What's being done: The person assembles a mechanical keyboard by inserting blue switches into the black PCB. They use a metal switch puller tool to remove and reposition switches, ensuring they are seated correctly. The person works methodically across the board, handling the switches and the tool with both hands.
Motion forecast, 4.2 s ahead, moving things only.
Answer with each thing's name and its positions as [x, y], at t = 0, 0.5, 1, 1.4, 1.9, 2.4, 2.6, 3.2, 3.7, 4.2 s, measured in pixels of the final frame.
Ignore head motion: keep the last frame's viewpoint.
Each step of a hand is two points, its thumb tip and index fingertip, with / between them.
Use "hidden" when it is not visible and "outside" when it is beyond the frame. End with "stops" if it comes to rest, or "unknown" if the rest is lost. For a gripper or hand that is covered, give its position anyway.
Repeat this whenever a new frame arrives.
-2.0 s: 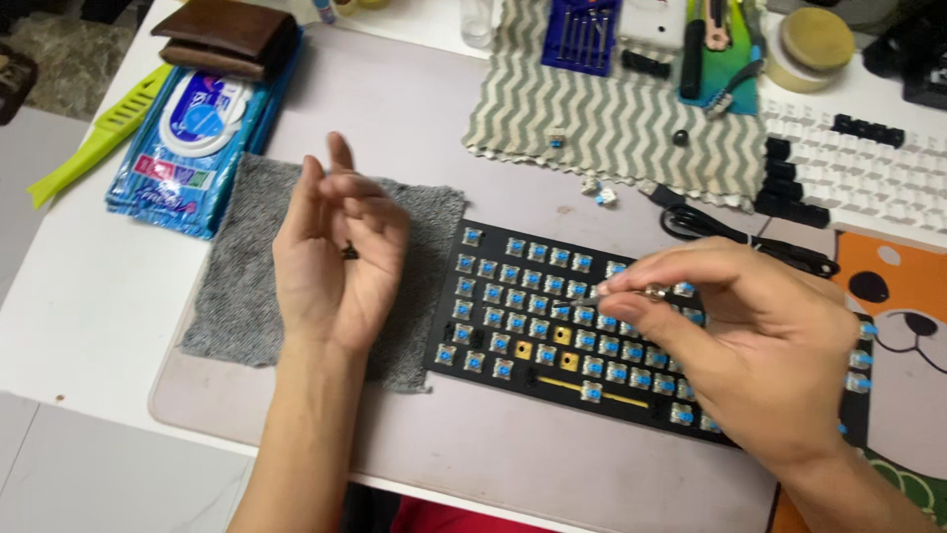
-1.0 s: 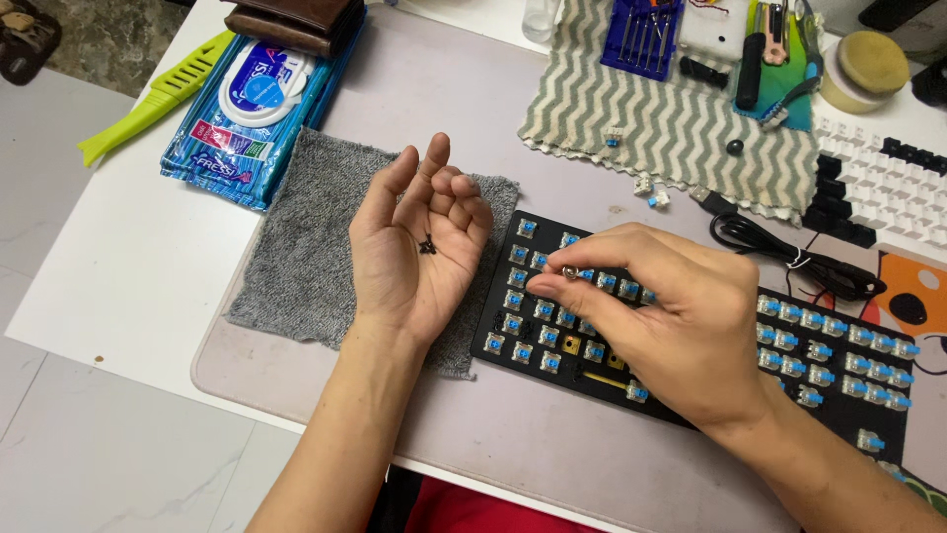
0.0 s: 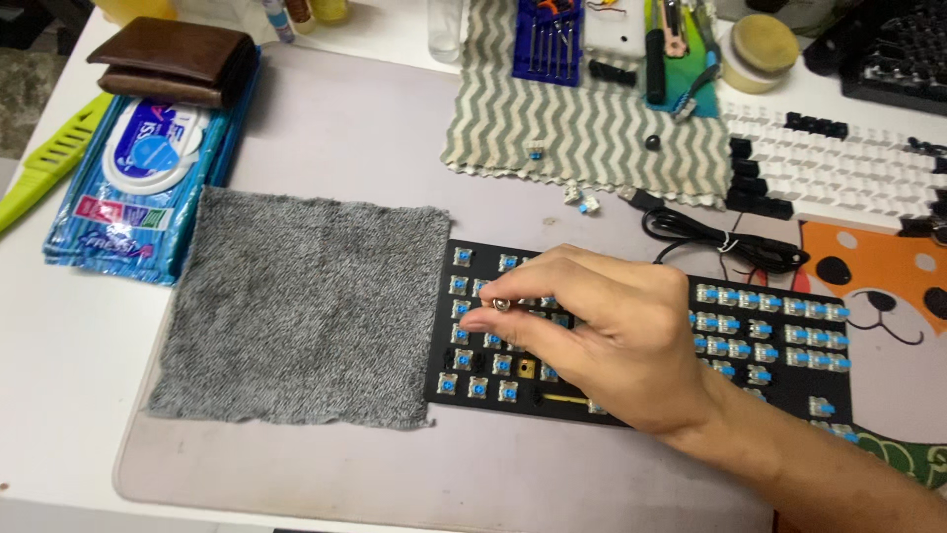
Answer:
small silver screwdriver: [499, 306] [499, 287] [467, 331] [458, 317] [467, 302] [476, 302] [483, 287] [481, 323] [473, 312] [482, 316]
right hand: [469, 327]/[492, 300] [468, 302]/[500, 285] [466, 331]/[452, 318] [446, 325]/[425, 295] [450, 314]/[439, 275] [454, 309]/[458, 264] [468, 300]/[474, 246] [462, 333]/[462, 320] [468, 323]/[476, 316] [478, 326]/[483, 309]

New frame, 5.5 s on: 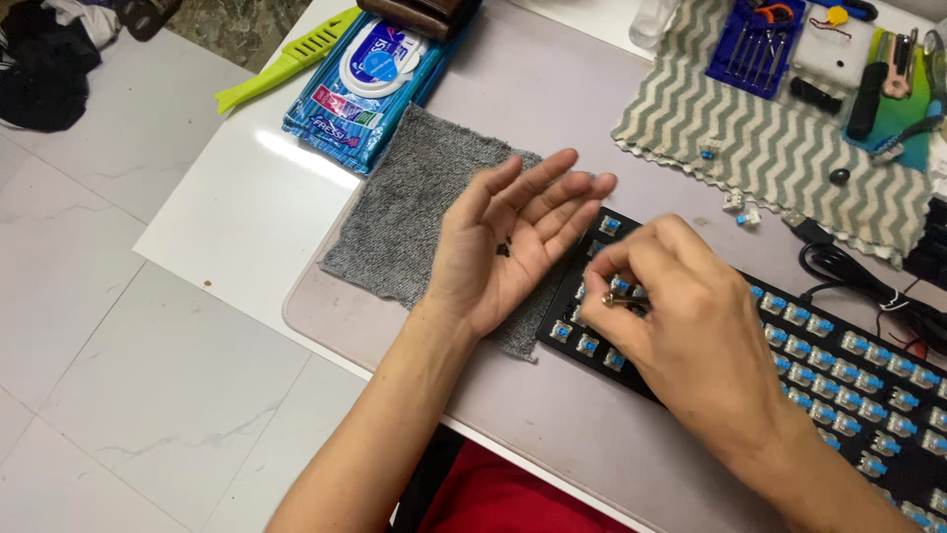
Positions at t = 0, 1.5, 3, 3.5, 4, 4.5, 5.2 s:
small silver screwdriver: [607, 301] [799, 341] [789, 328] [904, 341] [789, 410] outside [939, 414]
bunch of tiny black screws: [503, 247] [506, 249] [506, 250] [573, 294] hidden hidden hidden
left hand: [520, 164]/[574, 162] [512, 167]/[547, 160] [513, 169]/[544, 162] [603, 206]/[653, 206] [664, 255]/[707, 238] [541, 162]/[561, 198] [416, 240]/[438, 263]
right hand: [589, 283]/[598, 276] [765, 340]/[778, 333] [806, 327]/[798, 281] [934, 344]/outside [825, 436]/[871, 422] outside [914, 405]/outside

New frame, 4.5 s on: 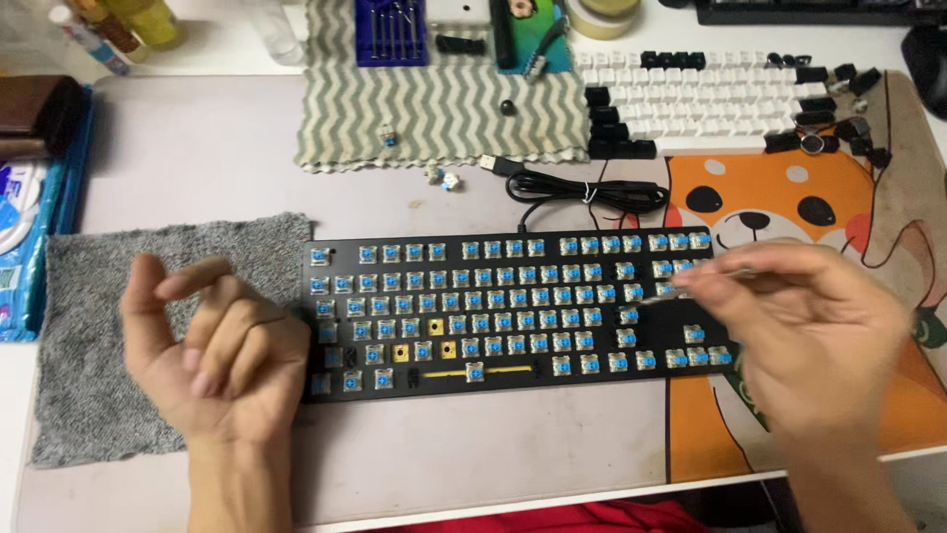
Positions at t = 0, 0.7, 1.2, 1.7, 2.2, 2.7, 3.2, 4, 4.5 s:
small silver screwdriver: [692, 284] [612, 294] [588, 297] [574, 296] [579, 291] [638, 278] [552, 295] [540, 285] [445, 384]
bunch of tiny black screws: hidden hidden hidden [378, 445] [370, 448] [374, 446] [365, 453] [366, 452] [435, 424]
left hand: [147, 261]/[170, 294] [53, 412]/[79, 429] [123, 411]/[159, 399] [333, 375]/[385, 341] [324, 378]/[380, 338] [331, 377]/[389, 334] [330, 381]/[387, 337] [332, 376]/[390, 327] [408, 333]/[474, 293]
right hand: [702, 279]/[728, 265] [597, 295]/[617, 283] [591, 295]/[580, 287] [555, 310]/[565, 264] [569, 296]/[573, 252] [656, 278]/[645, 209] [553, 321]/[565, 306] [587, 292]/[586, 304] [469, 436]/[431, 419]

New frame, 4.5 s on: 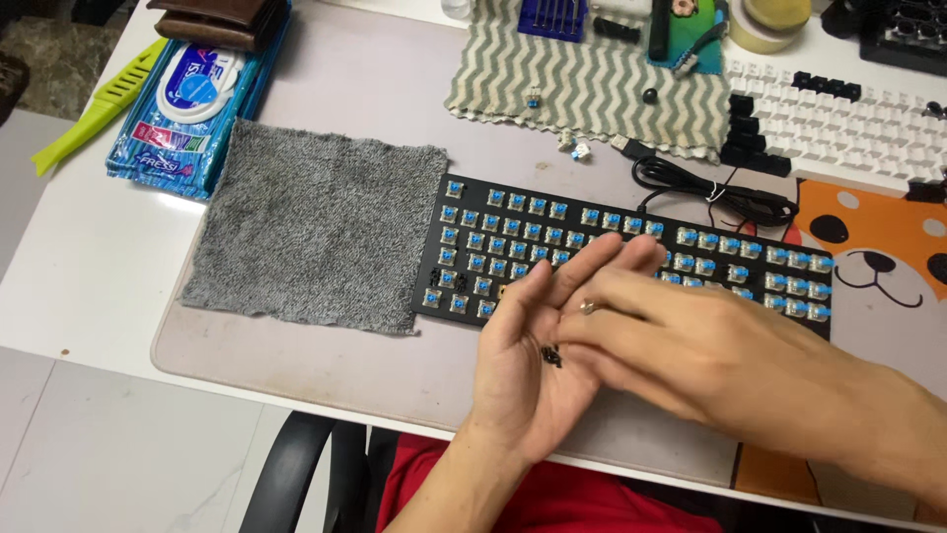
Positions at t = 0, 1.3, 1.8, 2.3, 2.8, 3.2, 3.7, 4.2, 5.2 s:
small silver screwdriver: [583, 314] [754, 291] [503, 236] [442, 277] [423, 292] [431, 284] hidden hidden [427, 270]
bunch of tiny black screws: [550, 355] hidden hidden hidden [483, 399] [484, 402] [485, 401] [485, 405] [468, 421]
left hand: [546, 267]/[617, 245] [483, 305]/[484, 359] [522, 329]/[495, 377] [528, 332]/[499, 379] [527, 334]/[511, 376] [531, 339]/[513, 376] [528, 332]/[518, 376] [529, 340]/[518, 378] [484, 339]/[527, 361]
right hand: [597, 365]/[562, 342] [784, 290]/[804, 293] [502, 251]/[499, 235] [435, 288]/[434, 275] [433, 293]/[413, 292] [450, 301]/[432, 299] [409, 306]/[467, 294] [419, 316]/[462, 302] [456, 281]/[429, 272]

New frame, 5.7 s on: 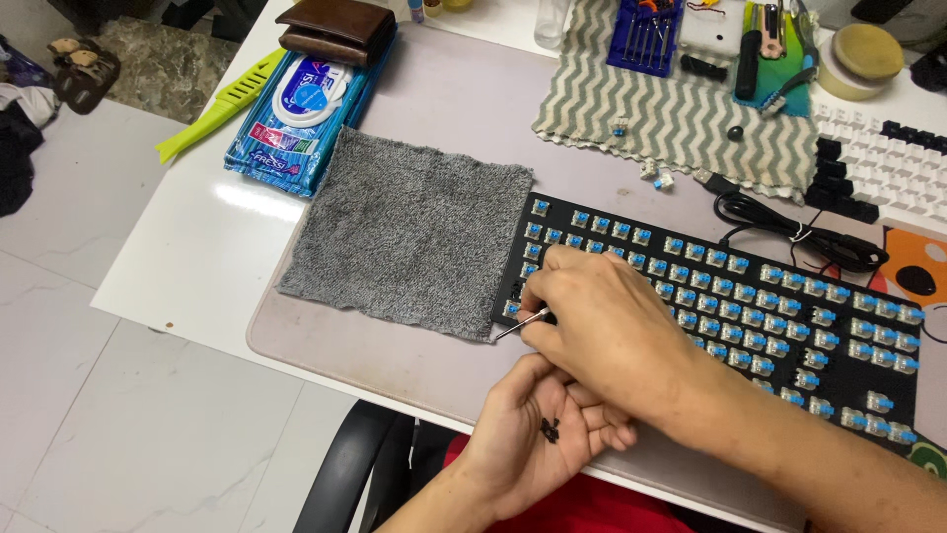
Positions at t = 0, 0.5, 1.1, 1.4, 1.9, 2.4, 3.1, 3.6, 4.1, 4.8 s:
small silver screwdriver: [528, 321] [515, 325] [662, 381] [743, 317] [696, 337] [712, 338] [676, 349] [672, 346] [670, 341] [668, 333]
left hand: [562, 350]/[617, 383] [550, 341]/[597, 352] [555, 336]/[629, 345] [572, 357]/[576, 402] [558, 348]/[560, 393] [557, 345]/[566, 383] [564, 349]/[569, 391] [561, 350]/[563, 396] [564, 350]/[563, 397] [675, 354]/[688, 317]
right hand: [534, 322]/[534, 321] [520, 317]/[535, 309] [636, 401]/[619, 370] [755, 335]/[733, 317] [689, 346]/[690, 329] [699, 334]/[681, 330] [655, 354]/[650, 342] [640, 354]/[651, 342] [649, 345]/[644, 345] [669, 348]/[649, 351]

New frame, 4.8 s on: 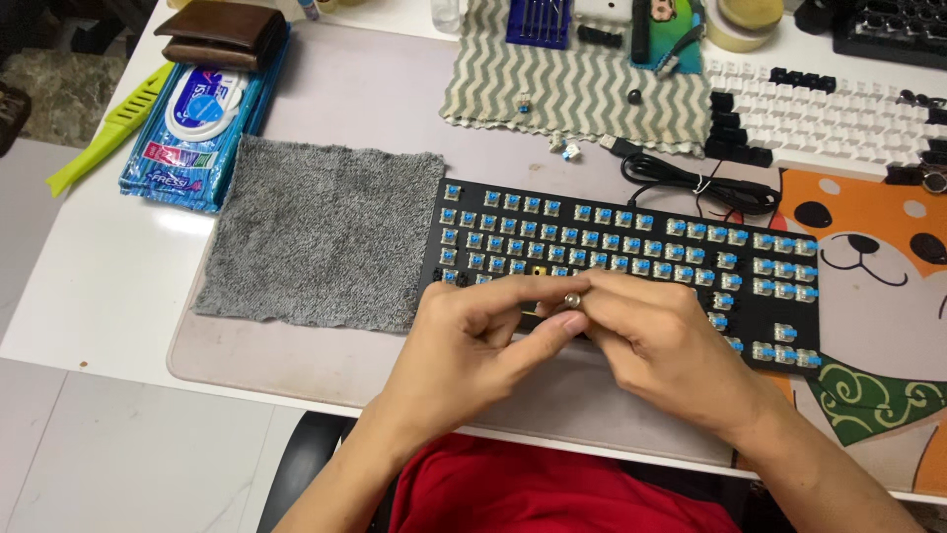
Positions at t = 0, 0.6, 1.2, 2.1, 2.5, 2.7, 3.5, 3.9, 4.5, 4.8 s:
small silver screwdriver: [571, 302] [560, 306] [556, 308] [545, 318] [554, 318] [551, 313] [640, 322] [637, 325] [622, 329] [620, 330]
left hand: [573, 321]/[584, 284] [580, 315]/[561, 316] [560, 324]/[538, 339] [538, 328]/[528, 326] [533, 326]/[535, 313] [540, 326]/[528, 320] [531, 291]/[516, 306] [466, 239]/[434, 280] [449, 231]/[435, 264] [440, 223]/[447, 242]
right hand: [578, 316]/[561, 322] [602, 328]/[559, 302] [580, 322]/[554, 309] [551, 320]/[547, 305] [557, 321]/[539, 297] [560, 311]/[556, 277] [637, 314]/[650, 303] [626, 322]/[637, 307] [616, 333]/[624, 316] [591, 335]/[616, 313]

